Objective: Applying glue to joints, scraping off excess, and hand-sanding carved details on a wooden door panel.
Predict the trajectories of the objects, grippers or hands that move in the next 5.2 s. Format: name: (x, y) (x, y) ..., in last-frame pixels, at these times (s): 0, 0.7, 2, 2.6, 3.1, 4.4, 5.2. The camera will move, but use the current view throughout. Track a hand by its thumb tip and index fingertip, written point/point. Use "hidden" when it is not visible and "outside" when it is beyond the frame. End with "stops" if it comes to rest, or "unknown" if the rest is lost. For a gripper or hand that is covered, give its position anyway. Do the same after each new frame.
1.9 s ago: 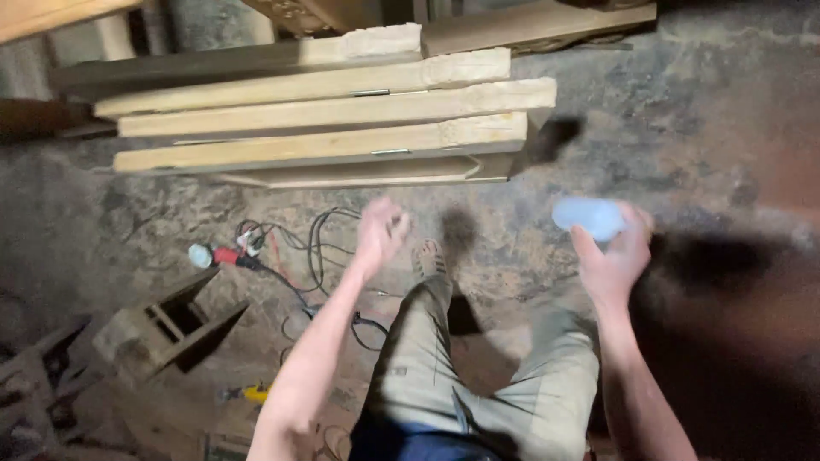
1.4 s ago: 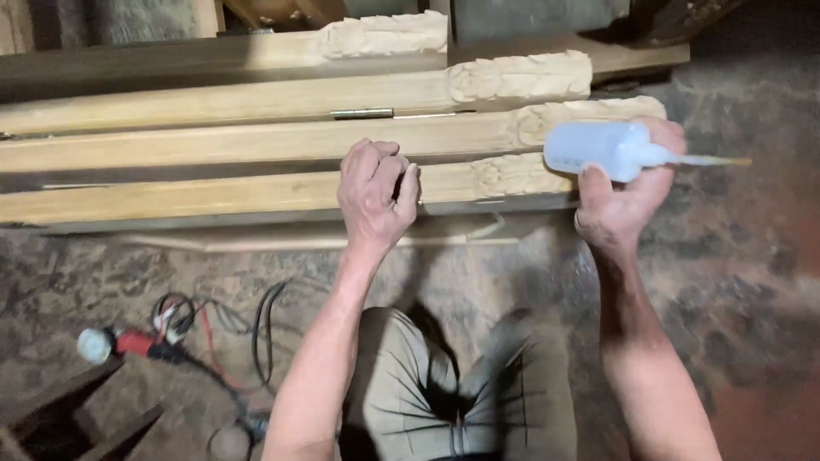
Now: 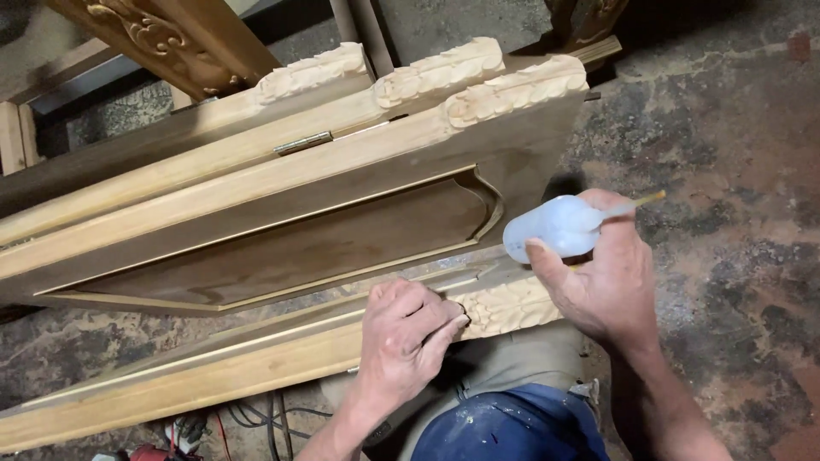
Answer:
translucent plastic glue bottle: (553, 230) (559, 246) (560, 243) (553, 238) stops
carved wooden door panel: (301, 348) (296, 356) (282, 355) (297, 346) (303, 346) (282, 358) (289, 355)
left hand: (463, 310)/(458, 319) (470, 325)/(470, 331) (461, 329)/(451, 344) (360, 144)/(362, 152) (372, 176)/(364, 156) (448, 312)/(445, 305) (433, 312)/(450, 305)
right hand: (536, 246)/(582, 199) (537, 268)/(587, 221) (541, 261)/(585, 217) (533, 256)/(581, 212) (537, 257)/(582, 211) (545, 258)/(584, 210) (542, 254)/(586, 205)

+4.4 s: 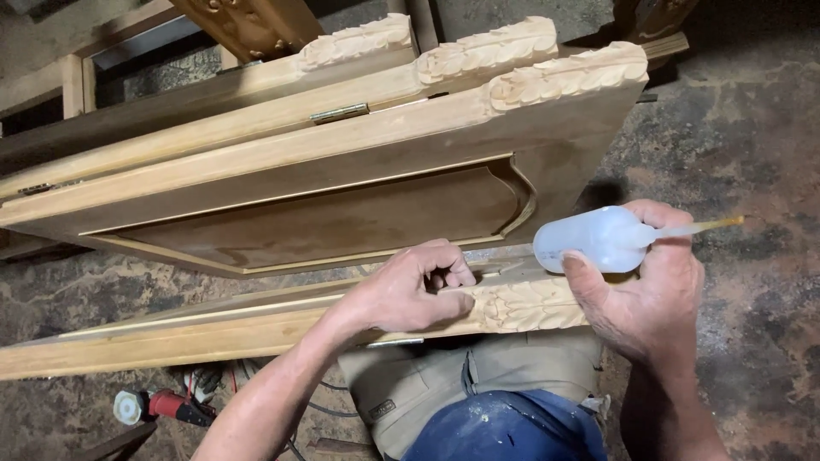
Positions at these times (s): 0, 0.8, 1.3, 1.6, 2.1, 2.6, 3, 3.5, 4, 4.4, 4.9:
translucent plastic glue bottle: (592, 241) (589, 237) (587, 236) (586, 233) (587, 235) (587, 233) (586, 238) (604, 237) (366, 358) (388, 376) (391, 368)
carved wooden door panel: (295, 327) (300, 322) (297, 321) (294, 320) (296, 318) (292, 322) (296, 325) (298, 325) (296, 322) (310, 322) (312, 324)
left hand: (463, 303)/(461, 295) (448, 300)/(466, 296) (453, 311)/(474, 303) (445, 314)/(467, 294) (438, 318)/(444, 298) (449, 306)/(441, 302) (443, 310)/(463, 309) (571, 295)/(578, 228) (379, 386)/(344, 332) (394, 396)/(379, 346) (400, 388)/(383, 336)
right hand: (573, 260)/(623, 214) (570, 255)/(626, 209) (567, 253)/(625, 210) (568, 251)/(623, 206) (568, 251)/(621, 209) (567, 250)/(622, 206) (563, 256)/(621, 213) (598, 256)/(638, 210) (582, 250)/(606, 214) (580, 273)/(603, 225) (579, 270)/(601, 227)

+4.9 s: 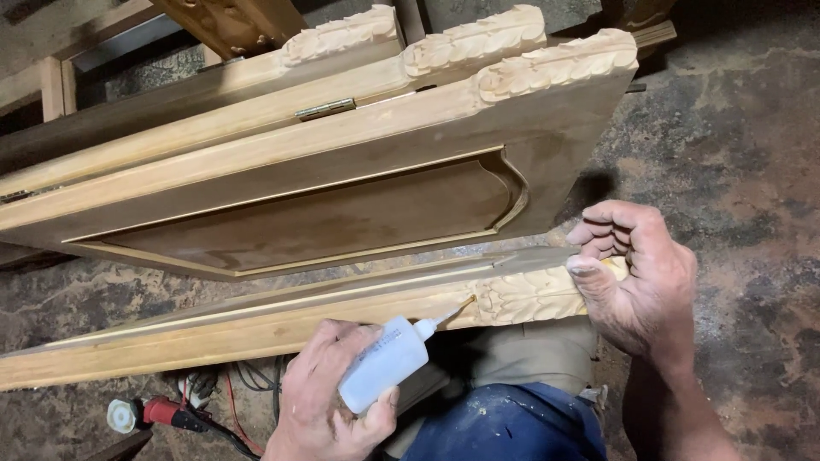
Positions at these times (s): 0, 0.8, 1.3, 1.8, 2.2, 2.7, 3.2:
translucent plastic glue bottle: (383, 365) (305, 353) (308, 290) (310, 296) (493, 204) (623, 194) (721, 233)
carved wooden door panel: (301, 323) (328, 311) (363, 309) (395, 305) (346, 325) (316, 311) (309, 320)
left hand: (393, 385)/(373, 332) (282, 394)/(292, 326) (333, 317)/(276, 261) (334, 318)/(274, 261) (508, 239)/(488, 158) (474, 332)/(442, 225) (453, 337)/(410, 287)
right hand: (571, 259)/(592, 216) (598, 245)/(593, 229) (611, 236)/(594, 234) (677, 205)/(626, 217) (577, 282)/(606, 184) (580, 234)/(616, 161) (686, 235)/(737, 219)

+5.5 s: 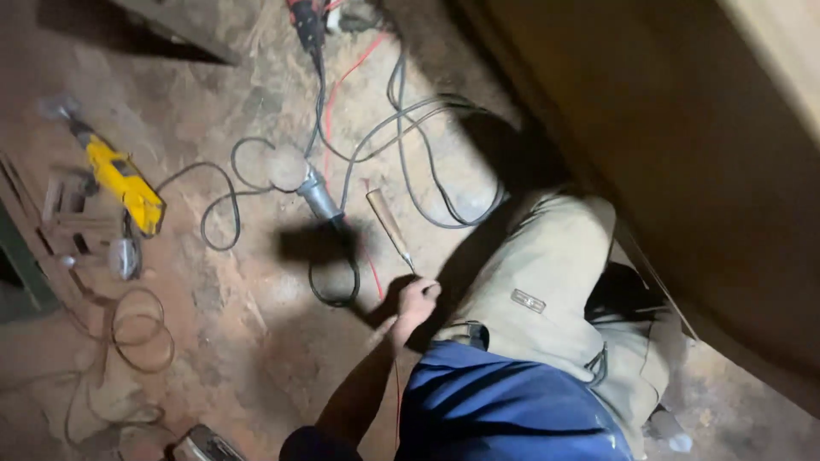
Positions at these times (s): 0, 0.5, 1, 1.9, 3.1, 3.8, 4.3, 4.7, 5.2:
long wooden-handled chisel: (392, 233) hidden hidden outside outside hidden outside outside outside
left hand: (437, 285)/(437, 279) (404, 264)/(396, 250) unknown

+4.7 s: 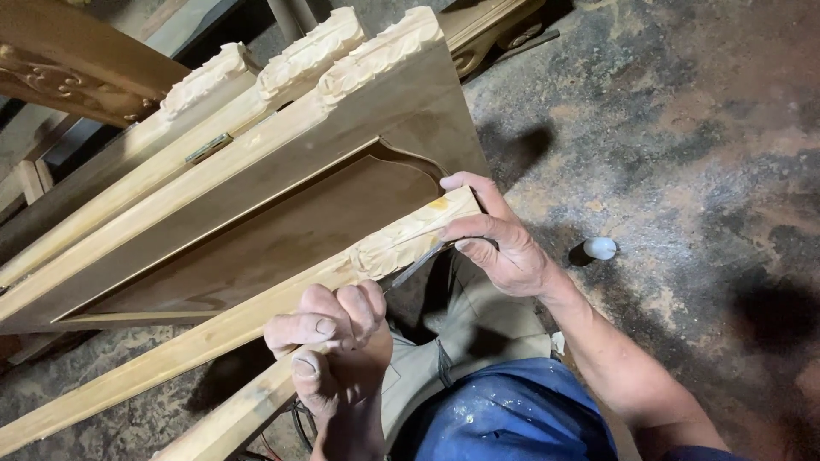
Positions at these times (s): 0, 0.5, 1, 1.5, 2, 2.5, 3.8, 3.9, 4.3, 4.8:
carved wooden door panel: (256, 318) (248, 322) (253, 317) (249, 316) (249, 315) (254, 316) (233, 334) (235, 333) (274, 327) (287, 327)
long wooden-handled chisel: (295, 368) (301, 370) (286, 383) (292, 365) (318, 371) (310, 382) (311, 334) (314, 330) (352, 324) (376, 340)
left hand: (306, 362)/(331, 341) (326, 355)/(345, 340) (292, 388)/(318, 370) (302, 360)/(326, 335) (332, 371)/(345, 346) (333, 392)/(307, 355) (351, 363)/(335, 337) (353, 367)/(335, 343) (308, 356)/(363, 362) (412, 366)/(362, 372)
right hand: (466, 247)/(441, 239) (464, 247)/(440, 244) (465, 250)/(436, 237) (463, 246)/(436, 235) (462, 243)/(434, 235) (468, 249)/(454, 216) (469, 274)/(461, 209) (470, 280)/(460, 218) (479, 299)/(465, 252) (473, 278)/(464, 258)

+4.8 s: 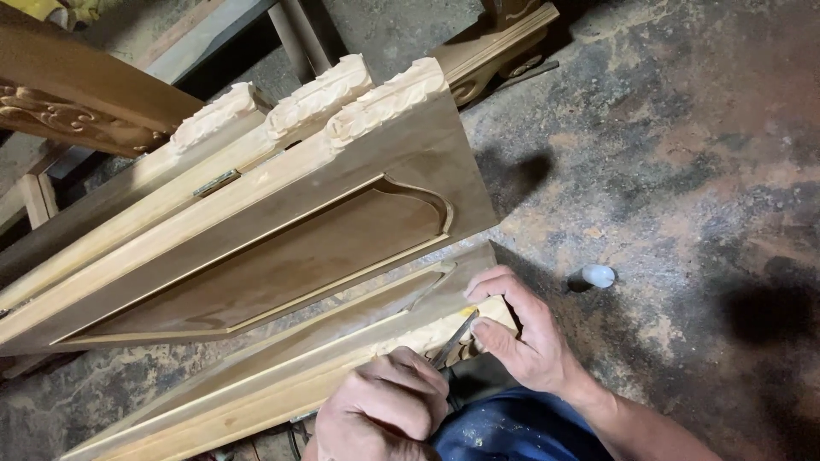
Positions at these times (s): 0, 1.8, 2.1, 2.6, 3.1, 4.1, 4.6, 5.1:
carved wooden door panel: (295, 371) (325, 347) (327, 345) (330, 347) (331, 347) (334, 340) (274, 390) (273, 371)
long wooden-handled chisel: (391, 410) (418, 385) (430, 384) (428, 387) (434, 393) (389, 397) (305, 347) (300, 240)
left hand: (428, 445)/(375, 439) (382, 422)/(393, 440) (445, 422)/(411, 433) (418, 419)/(381, 430) (424, 419)/(455, 436) (389, 439)/(401, 447) (372, 332)/(399, 332) (410, 270)/(416, 295)
right hand: (479, 325)/(470, 300) (469, 336)/(477, 309) (478, 333)/(475, 310) (475, 334)/(476, 311) (473, 333)/(477, 313) (462, 350)/(480, 299) stops

